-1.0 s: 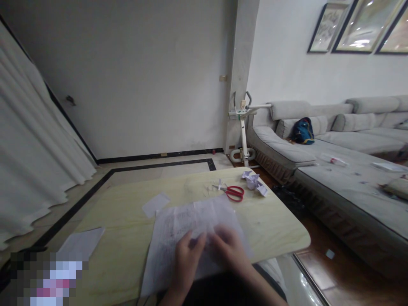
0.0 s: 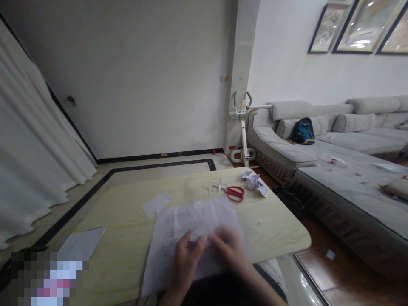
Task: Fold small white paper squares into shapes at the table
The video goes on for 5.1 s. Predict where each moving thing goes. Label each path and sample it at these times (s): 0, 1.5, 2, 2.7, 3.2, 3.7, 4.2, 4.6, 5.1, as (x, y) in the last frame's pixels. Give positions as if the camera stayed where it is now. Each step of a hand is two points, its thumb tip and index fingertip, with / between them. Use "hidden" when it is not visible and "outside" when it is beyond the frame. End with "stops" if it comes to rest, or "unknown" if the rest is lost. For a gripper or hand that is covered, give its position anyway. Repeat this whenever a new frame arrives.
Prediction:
left hand: (205, 234)/(204, 232) (205, 233)/(200, 235) (204, 236)/(203, 238) (203, 235)/(203, 249) (200, 231)/(200, 247) (203, 233)/(203, 248) (205, 234)/(203, 248) (207, 236)/(208, 245) (208, 237)/(208, 249)
right hand: (209, 233)/(215, 244) (212, 237)/(217, 249) (212, 239)/(217, 252) (211, 241)/(220, 254) (212, 243)/(216, 252) (214, 242)/(220, 252) (212, 238)/(221, 249) (214, 238)/(222, 251) (215, 238)/(224, 249)

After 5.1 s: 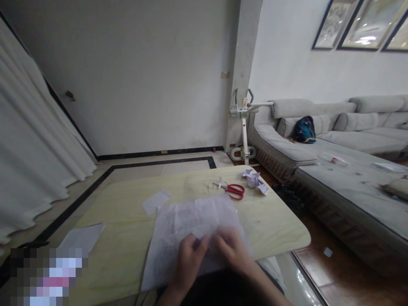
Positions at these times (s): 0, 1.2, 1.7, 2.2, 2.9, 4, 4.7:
small folded white paper: (208, 236) (210, 240) (209, 244) (212, 249) (206, 238) (200, 233) (204, 237)
large printed paper sheet: (194, 231) (194, 231) (194, 231) (197, 234) (194, 234) (194, 234) (204, 226)
left hand: (207, 235)/(207, 246) (209, 236)/(209, 247) (207, 241)/(209, 239) (211, 249)/(211, 248) (209, 232)/(209, 246) (200, 228)/(200, 241) (195, 227)/(197, 236)
right hand: (215, 236)/(224, 247) (215, 232)/(222, 244) (215, 232)/(220, 241) (214, 240)/(222, 247) (225, 231)/(226, 236) (210, 233)/(216, 244) (216, 235)/(223, 244)

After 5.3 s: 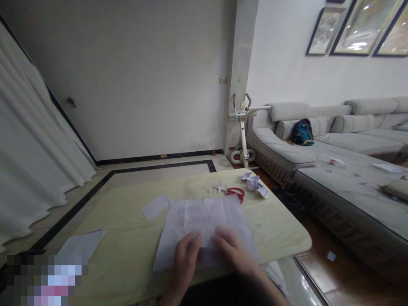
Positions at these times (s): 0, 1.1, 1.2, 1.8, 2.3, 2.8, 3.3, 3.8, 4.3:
small folded white paper: (207, 241) (208, 238) (207, 237) (197, 235) (142, 210) (164, 215) (208, 238) (207, 232) (209, 234)
large printed paper sheet: (205, 229) (204, 231) (204, 231) (204, 231) (204, 231) (203, 238) stops
left hand: (200, 236)/(199, 237) (199, 233)/(199, 233) (198, 234)/(196, 233) (189, 230)/(188, 237) (151, 219)/(143, 222) (167, 218)/(165, 233) (197, 233)/(195, 229) (203, 236)/(203, 224) (204, 234)/(203, 235)
right hand: (214, 236)/(216, 247) (210, 244)/(210, 231) (209, 246)/(209, 230) (214, 239)/(211, 234) (212, 242)/(212, 251) (215, 237)/(213, 238) (211, 247)/(206, 231) (213, 239)/(210, 235) (214, 235)/(212, 225)

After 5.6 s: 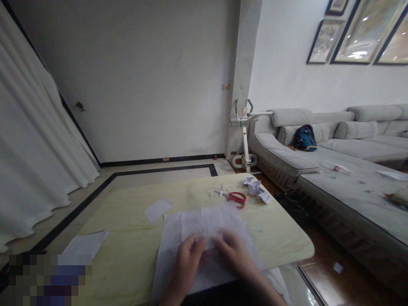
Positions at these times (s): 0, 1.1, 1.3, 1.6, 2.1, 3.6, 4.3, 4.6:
small folded white paper: (209, 243) (210, 244) (210, 242) (207, 242) (213, 235) stops
stack of white paper squares: (84, 249) (84, 249) (84, 249) (84, 249) (84, 249) (89, 245) (90, 227) (114, 227)
left hand: (207, 236)/(206, 244) (207, 237)/(206, 242) (207, 237)/(205, 246) (205, 236)/(206, 246) (64, 267)/(80, 255) (92, 254)/(81, 245) (88, 231)/(86, 242) (109, 228)/(109, 230)
right hand: (214, 236)/(213, 244) (215, 239)/(214, 236) (215, 235)/(216, 242) (215, 234)/(221, 248) stops

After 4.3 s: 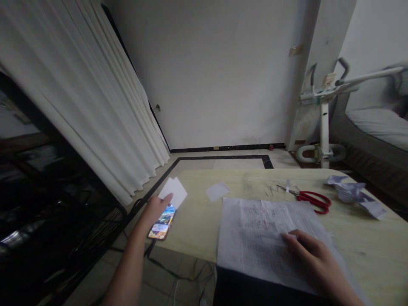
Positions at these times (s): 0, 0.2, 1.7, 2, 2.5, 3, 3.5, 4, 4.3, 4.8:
stack of white paper squares: (173, 193) (186, 197) (194, 203) stops
left hand: (172, 195)/(171, 203) (183, 197)/(183, 198) (162, 197)/(158, 196) (173, 196)/(171, 194) (274, 234)/(270, 225) (280, 230)/(277, 237) (269, 233)/(265, 233) (278, 232)/(274, 241) (277, 232)/(274, 240) (267, 226)/(268, 233)
right hand: (284, 234)/(290, 252) (284, 233)/(291, 253) (283, 236)/(289, 252) (283, 235)/(289, 251) (290, 230)/(298, 252) (289, 232)/(290, 240) (287, 233)/(285, 236) (288, 232)/(294, 248) (285, 231)/(288, 245) (286, 231)/(295, 251)

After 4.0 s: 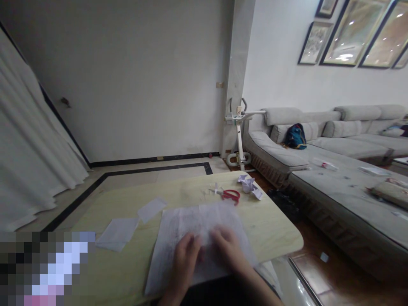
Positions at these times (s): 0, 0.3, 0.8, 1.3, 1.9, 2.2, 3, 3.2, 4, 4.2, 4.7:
left hand: (203, 234)/(202, 243) (202, 234)/(202, 242) (196, 232)/(198, 237) (198, 233)/(196, 229) (211, 248)/(201, 224) (195, 237)/(194, 221) (198, 235)/(198, 235) (195, 235)/(197, 235) (197, 234)/(195, 229) (201, 236)/(199, 229) (202, 236)/(202, 240)
right hand: (211, 230)/(216, 242) (209, 230)/(212, 241) (209, 230)/(216, 245) (211, 234)/(209, 232) (210, 246)/(206, 235) (210, 245)/(203, 235) (209, 236)/(209, 239) (207, 237)/(207, 228) (206, 234)/(206, 236) (207, 232)/(209, 239) (208, 232)/(214, 243)

